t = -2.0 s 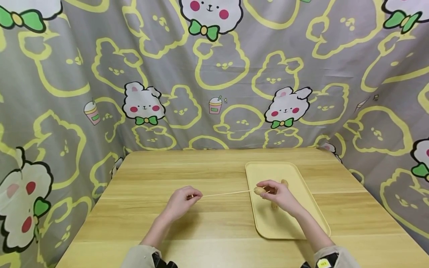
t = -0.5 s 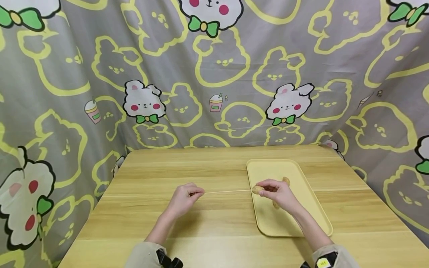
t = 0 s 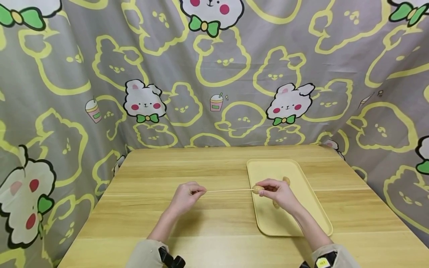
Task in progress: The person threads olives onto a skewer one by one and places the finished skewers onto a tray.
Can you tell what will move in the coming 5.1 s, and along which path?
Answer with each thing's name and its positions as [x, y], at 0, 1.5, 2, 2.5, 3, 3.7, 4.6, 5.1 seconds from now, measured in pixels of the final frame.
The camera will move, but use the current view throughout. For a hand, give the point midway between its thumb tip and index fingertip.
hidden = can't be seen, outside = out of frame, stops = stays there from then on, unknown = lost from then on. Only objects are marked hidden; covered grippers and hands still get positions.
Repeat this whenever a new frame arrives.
thin wooden skewer: [228, 191] [230, 192] [230, 189] [230, 186] [230, 187] [234, 186] [238, 186] [241, 186]
left hand: [206, 194] [208, 194] [205, 192] [204, 190] [203, 191] [208, 189] [213, 189] [216, 188]

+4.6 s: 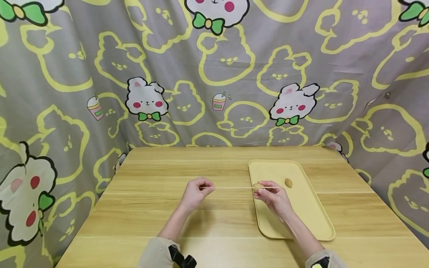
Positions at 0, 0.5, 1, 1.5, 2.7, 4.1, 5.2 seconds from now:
yellow-brown olive: [257, 188] [257, 188] [256, 188] [254, 190] [248, 191] [240, 192] [241, 192]
left hand: [214, 190] [217, 189] [219, 190] [221, 191] [224, 192] [224, 195] [225, 196]
right hand: [260, 189] [260, 189] [258, 189] [257, 190] [250, 191] [242, 194] [244, 194]

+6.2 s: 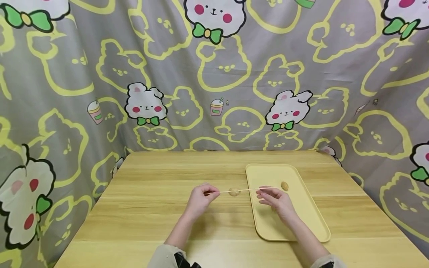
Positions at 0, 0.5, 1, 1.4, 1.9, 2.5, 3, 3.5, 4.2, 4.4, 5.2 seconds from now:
yellow-brown olive: [234, 192] [228, 192] [229, 192] [230, 192] [230, 194] [228, 197] [226, 197] stops
yellow-brown olive: [275, 206] [275, 206] [274, 206] [273, 205] [277, 203] [277, 193] [275, 193] [275, 193] [267, 193] [264, 192] [260, 189]
left hand: [219, 195] [215, 195] [215, 195] [216, 196] [216, 197] [214, 199] [212, 200] stops
right hand: [261, 194] [278, 196] [276, 203] [274, 205] [276, 204] [276, 194] [274, 194] [274, 195] [269, 195] [265, 194] [262, 191]

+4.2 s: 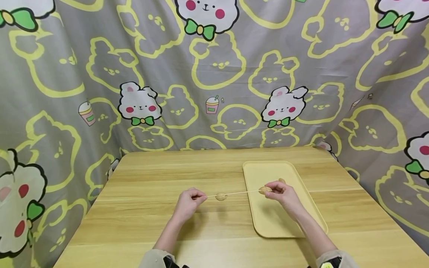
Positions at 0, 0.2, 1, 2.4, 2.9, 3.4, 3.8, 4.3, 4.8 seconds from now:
yellow-brown olive: [221, 197] [220, 196] [222, 194] [224, 194] [224, 193] [226, 194] [228, 195] [229, 195] [225, 194]
yellow-brown olive: [264, 191] [261, 190] [258, 187] [250, 188] [246, 189] [242, 190] stops
left hand: [206, 199] [206, 199] [208, 199] [209, 197] [210, 197] [212, 198] [214, 199] [216, 199] [212, 197]
right hand: [267, 192] [263, 192] [260, 189] [253, 190] [249, 190] [246, 192] [245, 193] [245, 193] [252, 192]

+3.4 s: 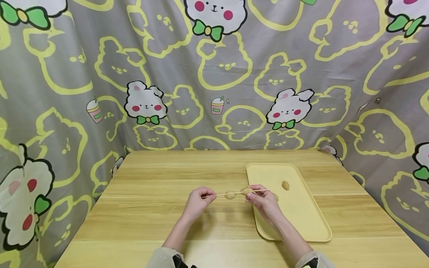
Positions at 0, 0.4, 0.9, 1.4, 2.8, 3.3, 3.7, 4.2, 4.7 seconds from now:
yellow-brown olive: [230, 195] [231, 196] [233, 196] [229, 194] [223, 193] [223, 193] [224, 194] [223, 194] [220, 194]
yellow-brown olive: [246, 191] [245, 193] [246, 193] [243, 192] [237, 191] [237, 191] [238, 192] [236, 192] [234, 193]
left hand: [216, 198] [218, 199] [219, 199] [215, 197] [209, 197] [209, 197] [210, 198] [209, 198] [206, 198]
right hand: [250, 193] [249, 195] [249, 195] [255, 194] [277, 193] [275, 196] [276, 197] [273, 196] [268, 196]

